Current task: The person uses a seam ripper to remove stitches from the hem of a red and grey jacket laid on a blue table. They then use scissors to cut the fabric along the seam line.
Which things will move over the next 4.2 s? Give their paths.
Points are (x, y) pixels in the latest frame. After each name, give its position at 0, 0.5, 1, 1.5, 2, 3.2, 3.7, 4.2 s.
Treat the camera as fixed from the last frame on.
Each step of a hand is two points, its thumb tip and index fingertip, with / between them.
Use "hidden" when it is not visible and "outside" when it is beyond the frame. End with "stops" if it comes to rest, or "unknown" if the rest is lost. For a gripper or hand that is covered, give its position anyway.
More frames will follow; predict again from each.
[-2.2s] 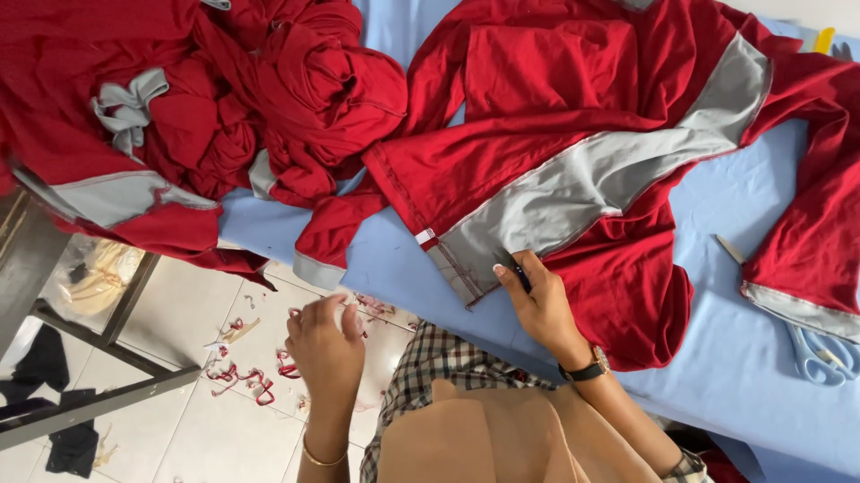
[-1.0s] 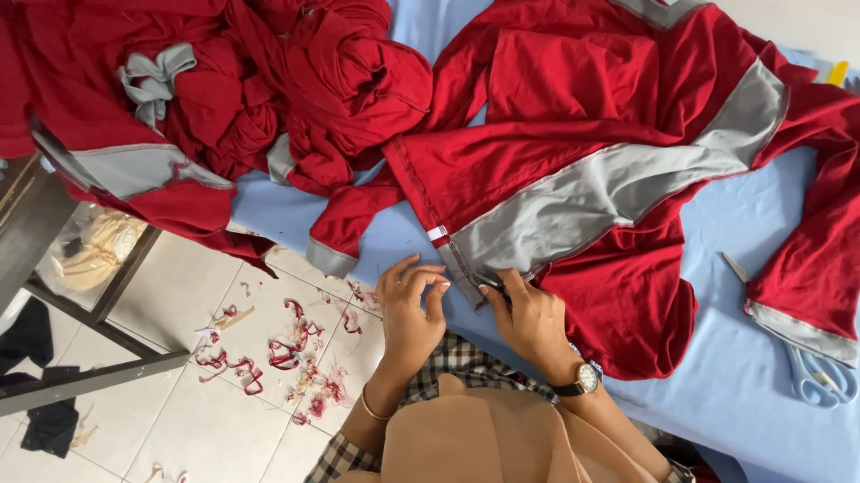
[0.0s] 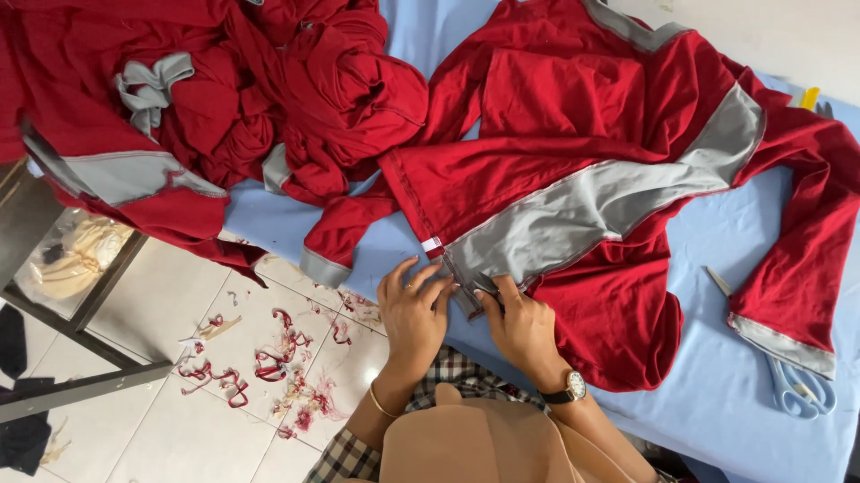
dark blue thread snips with cord: (492, 287) (483, 290) (469, 294) (476, 292) (472, 295) (557, 313) (501, 308) (502, 315)
left hand: (460, 284)/(451, 280) (429, 288)/(425, 300) (436, 309)/(435, 323) (441, 313)/(444, 329) (445, 321)/(449, 337) (403, 306)/(404, 320) (483, 332)/(462, 313) (463, 327)/(458, 330)
right hand: (478, 294)/(495, 288) (474, 300)/(491, 290) (466, 303)/(480, 298) (472, 304)/(484, 292) (470, 305)/(481, 298) (537, 311)/(544, 315) (489, 311)/(487, 297) (484, 320)/(487, 306)

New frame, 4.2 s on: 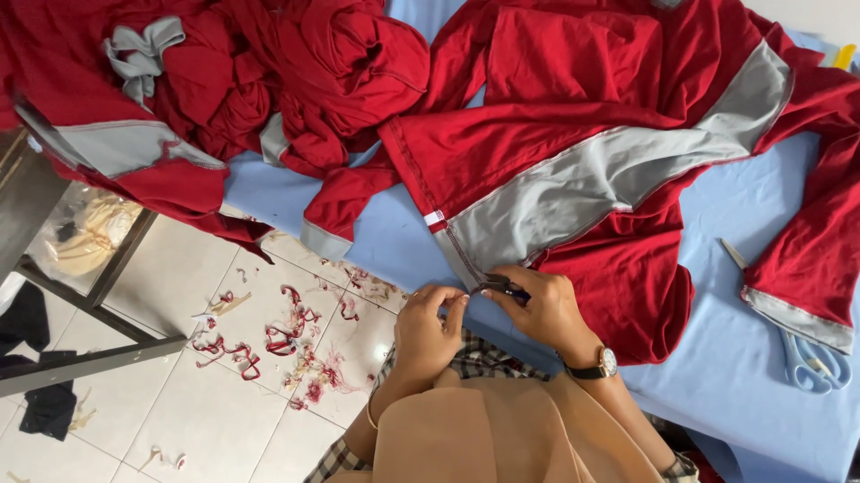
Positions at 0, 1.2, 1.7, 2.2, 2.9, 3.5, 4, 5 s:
dark blue thread snips with cord: (505, 287) (523, 344) (571, 328) (573, 335) (558, 343) (569, 327) (563, 327) (525, 335)
left hand: (466, 300)/(461, 303) (428, 333)/(425, 350) (515, 337)/(499, 303) (512, 328)/(501, 323) (509, 324)/(509, 326) (514, 305)/(506, 304) (492, 303)/(489, 308) (495, 314)/(491, 319)
right hand: (487, 292)/(490, 278) (502, 346)/(524, 340) (541, 331)/(553, 301) (552, 339)/(554, 318) (532, 343)/(544, 320) (546, 322)/(545, 314) (537, 329)/(544, 320) (513, 338)/(524, 334)

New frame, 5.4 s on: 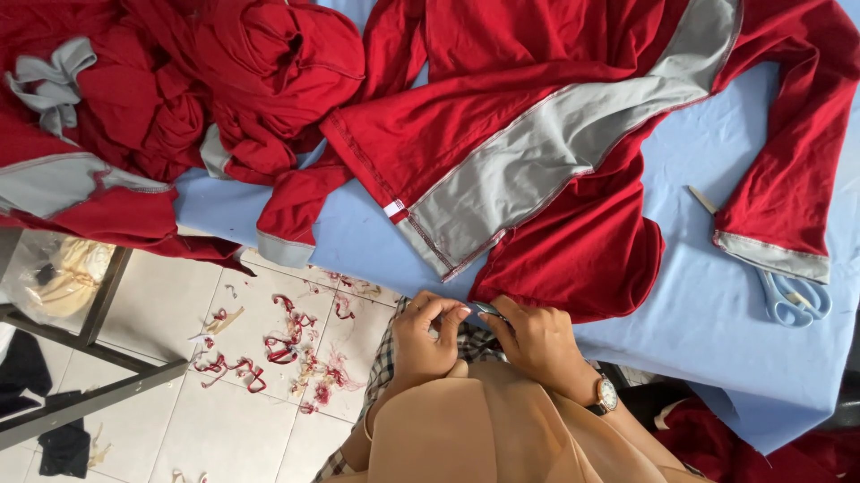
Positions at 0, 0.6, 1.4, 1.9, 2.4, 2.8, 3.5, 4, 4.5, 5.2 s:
dark blue thread snips with cord: (489, 311) (505, 314) (547, 307) (568, 285) (534, 270) (528, 270) (588, 289) (518, 247) (530, 293) (499, 297)
left hand: (466, 303)/(463, 310) (475, 321)/(461, 314) (499, 293)/(500, 300) (516, 254)/(519, 262) (514, 254)/(508, 262) (513, 258)/(506, 263) (497, 311)/(487, 318) (461, 296)/(452, 282) (419, 262)/(419, 272) (444, 259)/(426, 217)
right hand: (486, 318)/(496, 315) (497, 315)/(492, 298) (520, 303)/(517, 298) (546, 282)/(552, 287) (527, 275)/(541, 284) (522, 277)/(537, 283) (557, 270)/(567, 287) (495, 248)/(517, 236) (503, 291)/(507, 293) (492, 298)/(478, 280)

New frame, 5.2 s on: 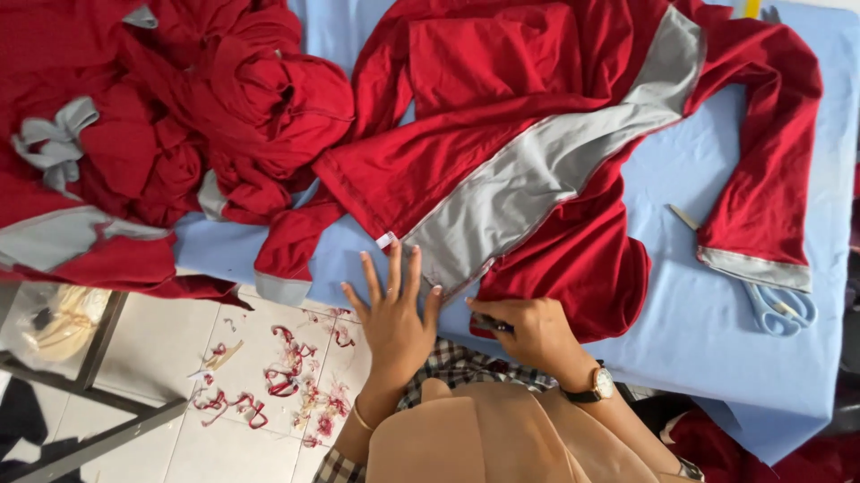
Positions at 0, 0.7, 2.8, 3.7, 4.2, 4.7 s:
red and grey jacket: (536, 136) (547, 136) (574, 67) (554, 117) stops
dark blue thread snips with cord: (494, 323) (635, 311) (780, 376) (685, 287) (676, 290) (676, 290)
large scissors with light blue handles: (757, 287) (757, 287) (757, 287) (757, 287) (756, 311) (776, 372)
left hand: (439, 289)/(419, 249) (396, 273)/(404, 276) outside (505, 255)/(493, 247) (496, 263)/(483, 271) (506, 279)/(475, 267)
right hand: (489, 324)/(473, 307) (618, 299)/(618, 304) (790, 377)/(759, 355) (717, 300)/(729, 287) (769, 353)/(780, 337) (829, 411)/(792, 405)

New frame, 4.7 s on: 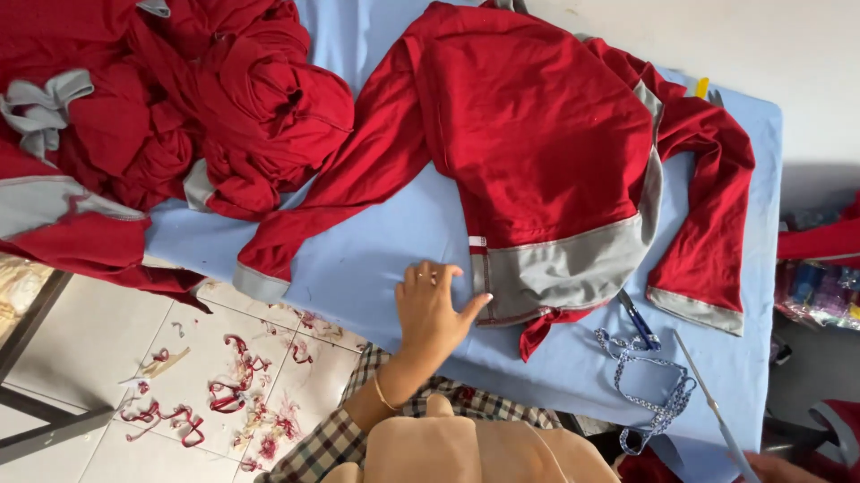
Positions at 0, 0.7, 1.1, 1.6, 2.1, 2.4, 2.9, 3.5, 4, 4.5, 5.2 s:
red and grey jacket: (537, 154) (524, 141) (532, 136) (530, 137) (529, 138) stops
large scissors with light blue handles: (714, 409) (537, 352) (539, 319) (536, 319) (542, 327) (542, 337) (536, 357) (531, 371) (528, 371) (518, 373) (515, 365)
left hand: (485, 293)/(457, 279) (424, 255)/(424, 247) (437, 268)/(435, 247) (435, 265)/(425, 234) (440, 274)/(435, 240) (446, 281)/(440, 245) (456, 294)/(462, 289) (479, 311)/(490, 295) (487, 318)/(499, 300) stops
right hand: (756, 445)/(726, 440) (529, 404)/(555, 381) (539, 370)/(567, 345) (537, 360)/(565, 336) (552, 371)/(567, 342) (553, 379)/(570, 364) (539, 389)/(557, 380) (527, 410)/(549, 405) (538, 421)/(545, 413) (532, 429)/(543, 426) (523, 416)/(531, 417)

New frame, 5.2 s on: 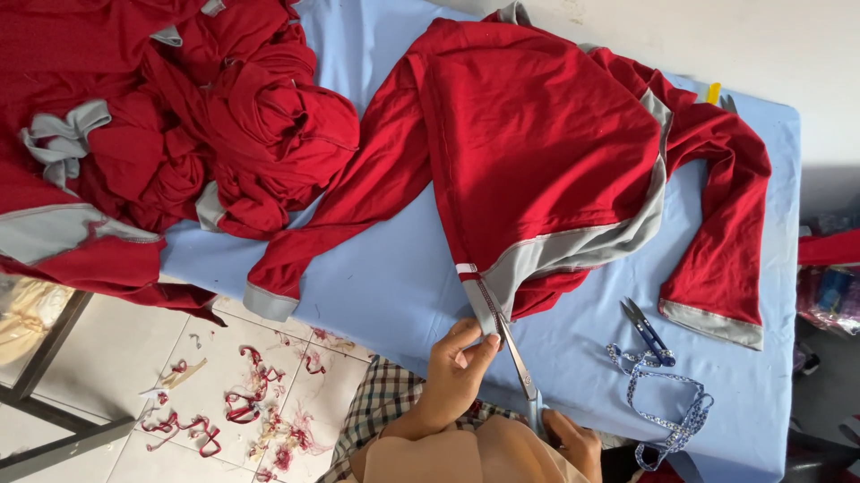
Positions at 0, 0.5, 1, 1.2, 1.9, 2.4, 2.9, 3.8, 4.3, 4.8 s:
large scissors with light blue handles: (525, 381) (522, 379) (521, 377) (523, 379) (524, 376) (521, 374) (522, 371) (526, 365) (522, 362) (521, 358)
left hand: (495, 339)/(505, 320) (500, 344)/(508, 341) (494, 330)/(498, 339) (501, 336)/(506, 344) (504, 340)/(508, 344) (496, 330)/(493, 343) (495, 328)/(500, 337) (495, 326)/(507, 309) (494, 327)/(502, 318) (496, 329)/(506, 322)
right hand: (534, 434)/(542, 435) (533, 437)/(540, 436) (537, 440)/(542, 436) (533, 437)/(543, 435) (509, 417)/(545, 436) (525, 427)/(537, 427) (508, 413)/(544, 435) (507, 413)/(538, 413) (505, 412)/(540, 413) (510, 400)/(542, 409)

